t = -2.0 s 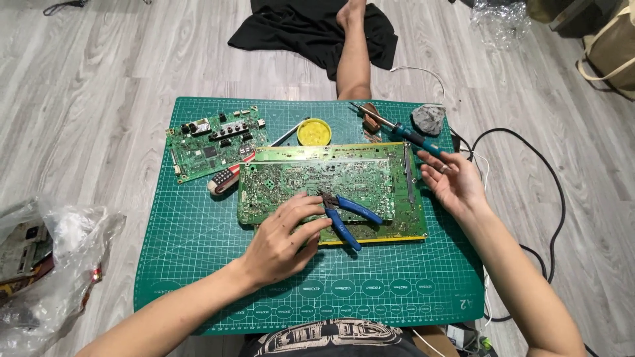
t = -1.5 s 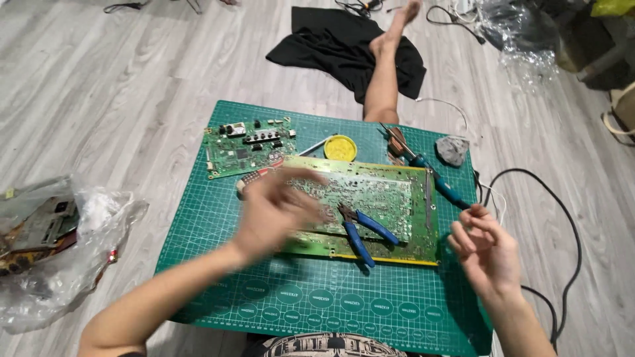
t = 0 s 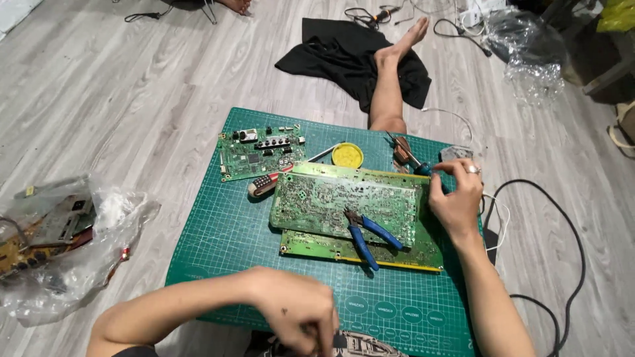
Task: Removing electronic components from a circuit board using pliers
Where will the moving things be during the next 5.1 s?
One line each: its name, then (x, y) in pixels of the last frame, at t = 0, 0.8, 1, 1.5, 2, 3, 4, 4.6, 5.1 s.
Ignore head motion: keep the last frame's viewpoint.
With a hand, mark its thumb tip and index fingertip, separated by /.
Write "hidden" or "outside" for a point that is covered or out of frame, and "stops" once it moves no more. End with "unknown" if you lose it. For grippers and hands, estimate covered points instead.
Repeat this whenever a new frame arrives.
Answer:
left hand: (305, 349)/outside (293, 329)/(322, 349) (297, 314)/(323, 335) (303, 325)/(330, 355) (297, 310)/(324, 337) (337, 248)/(373, 246) (296, 154)/(307, 131) (294, 152)/(302, 131) (325, 156)/(331, 148)
right hand: (437, 177)/(438, 171) (432, 175)/(430, 172) (431, 175)/(429, 172) (431, 175)/(430, 172) (443, 173)/(442, 170) (441, 177)/(438, 167) (445, 190)/(449, 176) (445, 194)/(450, 183) (447, 192)/(450, 181)

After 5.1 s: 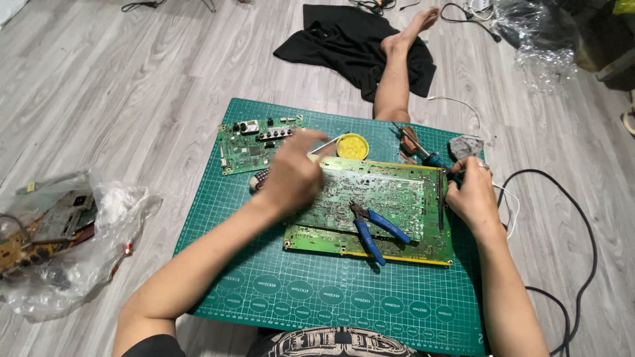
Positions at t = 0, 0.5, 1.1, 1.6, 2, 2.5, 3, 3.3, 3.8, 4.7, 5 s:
left hand: (327, 148)/(333, 141) (434, 324)/(428, 328) (308, 142)/(309, 132) (308, 153)/(310, 148) (308, 151)/(309, 147) (316, 145)/(309, 154) (316, 147)/(311, 159) (317, 149)/(317, 160) (358, 133)/(365, 127) (541, 345)/(588, 316) (466, 254)/(472, 246)
right hand: (452, 185)/(455, 174) (453, 182)/(458, 170) (451, 185)/(456, 162) (453, 185)/(455, 163) (453, 185)/(451, 165) (448, 185)/(447, 165) (448, 185)/(452, 164) (467, 176)/(478, 166) outside (330, 323)/(346, 321) (382, 291)/(399, 295)

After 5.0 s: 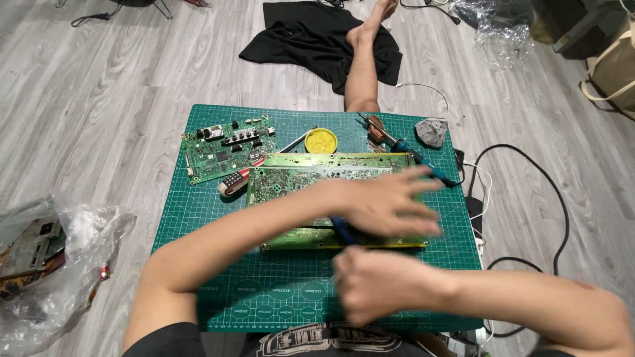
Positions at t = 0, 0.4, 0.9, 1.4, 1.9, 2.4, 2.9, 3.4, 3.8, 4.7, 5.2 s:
blue-handled cutting pliers: (341, 228) (341, 228) (341, 228) (341, 228) (341, 228) (341, 228) (341, 228) (341, 228) (339, 214) (347, 212) (360, 193)
left hand: (428, 234)/(438, 225) (358, 133)/(381, 102) (249, 142)/(237, 79) (390, 296)/(390, 292) (341, 328)/(319, 340) (353, 289)/(363, 299) (306, 172)/(306, 156) (303, 181)/(298, 178) (299, 179)/(296, 178) (245, 109)/(252, 92) (291, 170)/(304, 160)
right hand: (357, 281)/(374, 283) (449, 223)/(459, 220) (593, 229)/(604, 248) (331, 242)/(339, 239) (341, 225)/(352, 228) (420, 139)/(482, 135) (422, 142)/(446, 113) (368, 194)/(373, 192) (346, 250)/(358, 225) (354, 241)/(361, 221) (364, 225)/(377, 207)

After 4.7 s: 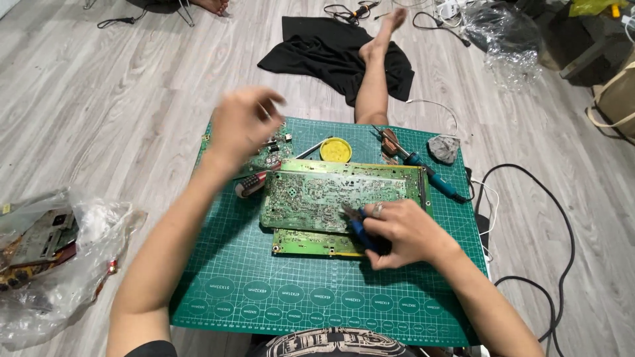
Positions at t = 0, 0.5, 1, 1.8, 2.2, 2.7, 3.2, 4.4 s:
blue-handled cutting pliers: (361, 223) (374, 206) (362, 209) stops
left hand: (273, 118)/(281, 102) (311, 178)/(324, 169) (319, 240)/(337, 170) (253, 131)/(245, 92) (281, 153)/(297, 134) (276, 137)/(283, 131) (275, 132)/(281, 134) (276, 137)/(278, 139)
right hand: (368, 252)/(377, 232) (379, 237)/(392, 220) (374, 233)/(385, 213) (439, 182)/(436, 164) (433, 186)/(436, 173) (431, 184)/(434, 172) (440, 180)/(435, 164) (439, 173)/(434, 160)

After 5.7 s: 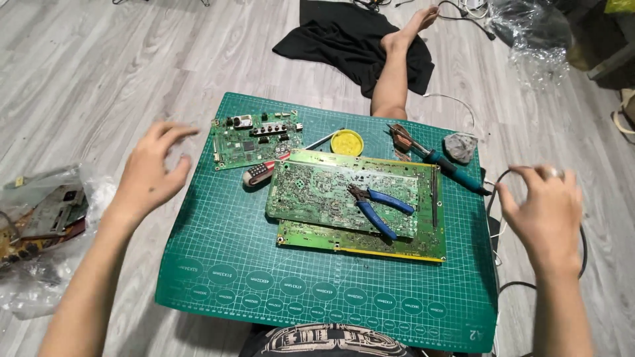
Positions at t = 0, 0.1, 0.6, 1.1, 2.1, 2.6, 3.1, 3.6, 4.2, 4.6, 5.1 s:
left hand: (188, 164)/(198, 136) (184, 182)/(187, 165) (203, 207)/(196, 180) (204, 203)/(194, 180) (191, 220)/(183, 201) (184, 217)/(181, 194) (179, 214)/(176, 190) (187, 198)/(187, 184) (201, 177)/(202, 179) (197, 174)/(200, 171) (195, 172)/(198, 170)
right hand: (499, 187)/(512, 172) (492, 211)/(505, 203) (472, 246)/(485, 231) (473, 235)/(487, 246) (476, 237)/(490, 226) (473, 235)/(482, 223) (478, 234)/(488, 227) (481, 225)/(488, 218) (477, 206)/(482, 214) (478, 204)/(486, 214) (480, 203)/(487, 209)

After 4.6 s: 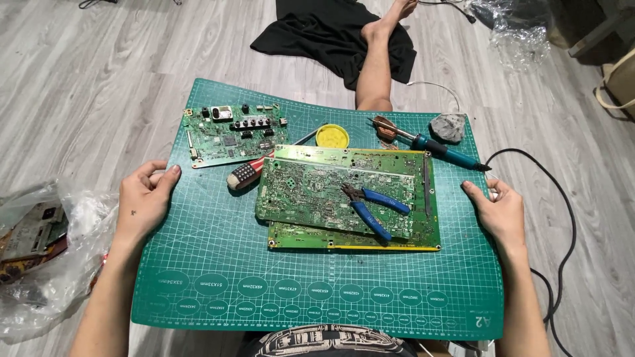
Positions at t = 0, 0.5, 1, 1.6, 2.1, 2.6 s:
left hand: (175, 172)/(178, 169) (172, 170)/(176, 167) (174, 176)/(171, 175) (178, 181)/(168, 178) (177, 180)/(179, 169) (177, 178)/(182, 170)

